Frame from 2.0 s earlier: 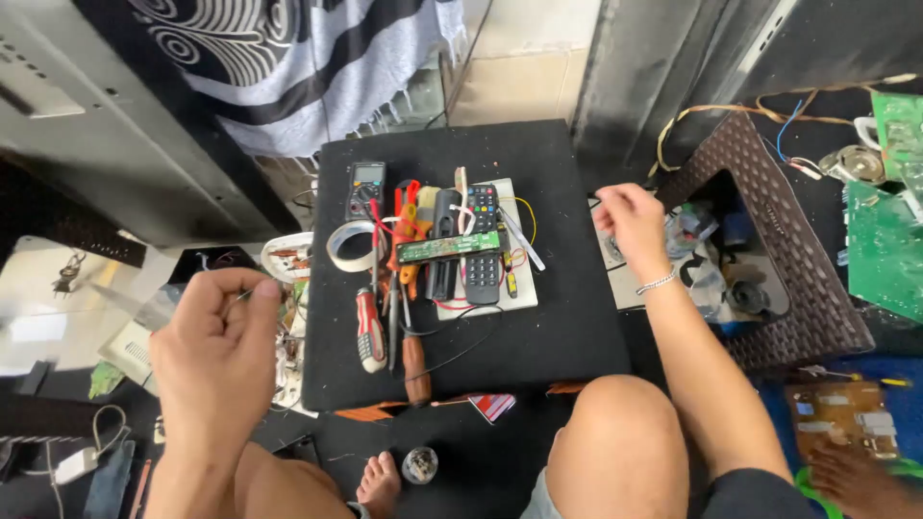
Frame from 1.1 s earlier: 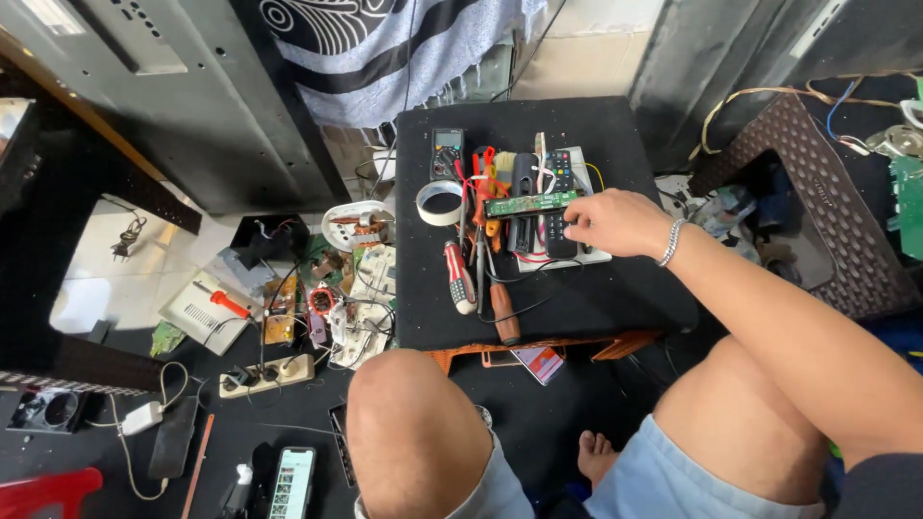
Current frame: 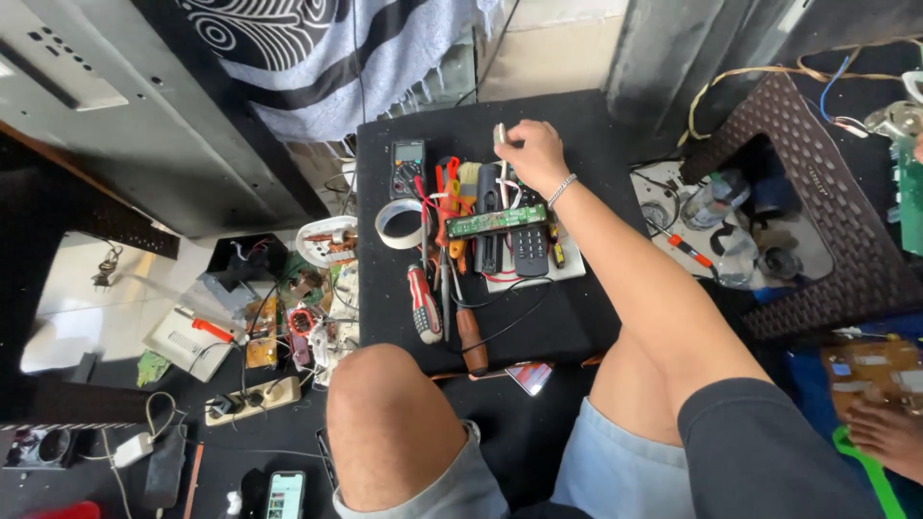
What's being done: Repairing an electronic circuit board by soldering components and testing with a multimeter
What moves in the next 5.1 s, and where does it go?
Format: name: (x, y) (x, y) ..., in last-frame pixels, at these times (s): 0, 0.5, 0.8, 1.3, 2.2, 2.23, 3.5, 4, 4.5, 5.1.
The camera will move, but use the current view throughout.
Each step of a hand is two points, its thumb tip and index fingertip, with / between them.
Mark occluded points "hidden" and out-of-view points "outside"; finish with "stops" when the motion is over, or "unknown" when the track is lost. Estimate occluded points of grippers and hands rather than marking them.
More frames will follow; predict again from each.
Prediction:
pink and white toothbrush: (503, 176) (581, 79) (558, 208) (564, 203) (562, 199) (555, 201) (577, 201) stops
left hand: (384, 424)/(401, 425) (389, 208)/(408, 204) (452, 228)/(441, 213) (466, 232)/(457, 213) (465, 235)/(459, 215) (465, 235)/(459, 215) (479, 208)/(473, 217) (491, 212)/(486, 216) (474, 204)/(469, 208) (469, 211)/(461, 208)
right hand: (493, 145)/(503, 141) (578, 60)/(565, 35) (514, 207)/(507, 199) (521, 210)/(521, 208) (516, 207)/(516, 209) (510, 210)/(510, 211) (521, 193)/(502, 178) (522, 205)/(518, 205) (539, 184)/(533, 184) (747, 207)/(729, 212)

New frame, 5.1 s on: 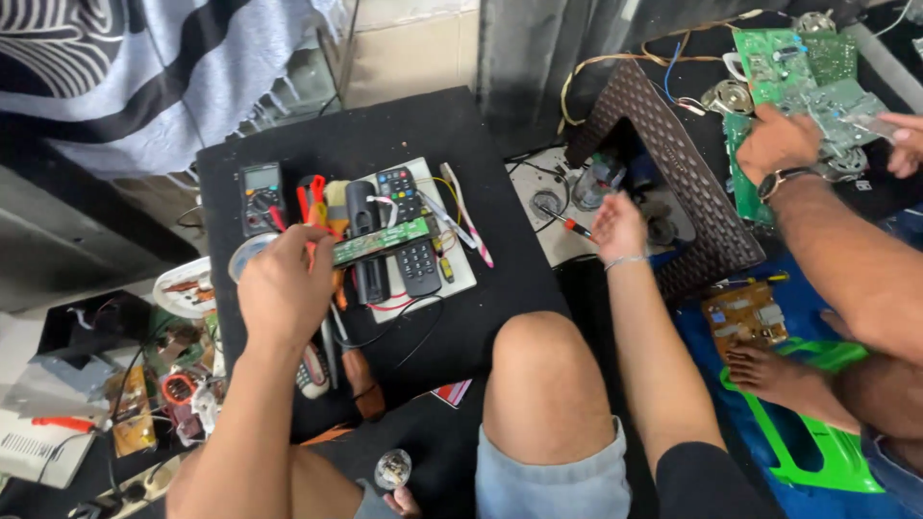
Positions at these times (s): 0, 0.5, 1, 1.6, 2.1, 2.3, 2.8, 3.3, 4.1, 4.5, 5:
orange and grey soldering iron: (573, 226) (573, 226) (576, 232) (597, 167) (478, 96) (462, 142) (439, 183) (424, 190) (412, 198) stops
left hand: (332, 246)/(324, 244) (325, 244)/(322, 244) (337, 247)/(332, 252) (336, 237)/(331, 235) (333, 242)/(331, 244) (330, 246)/(328, 249) (329, 248)/(327, 251) (311, 255)/(313, 255) stops
right hand: (620, 193)/(606, 200) (586, 238)/(583, 246) (592, 238)/(589, 244) (628, 163)/(615, 178) (513, 73)/(496, 84) (490, 114)/(479, 129) (452, 153)/(448, 166) (437, 159)/(435, 173) (424, 168)/(424, 181) stops

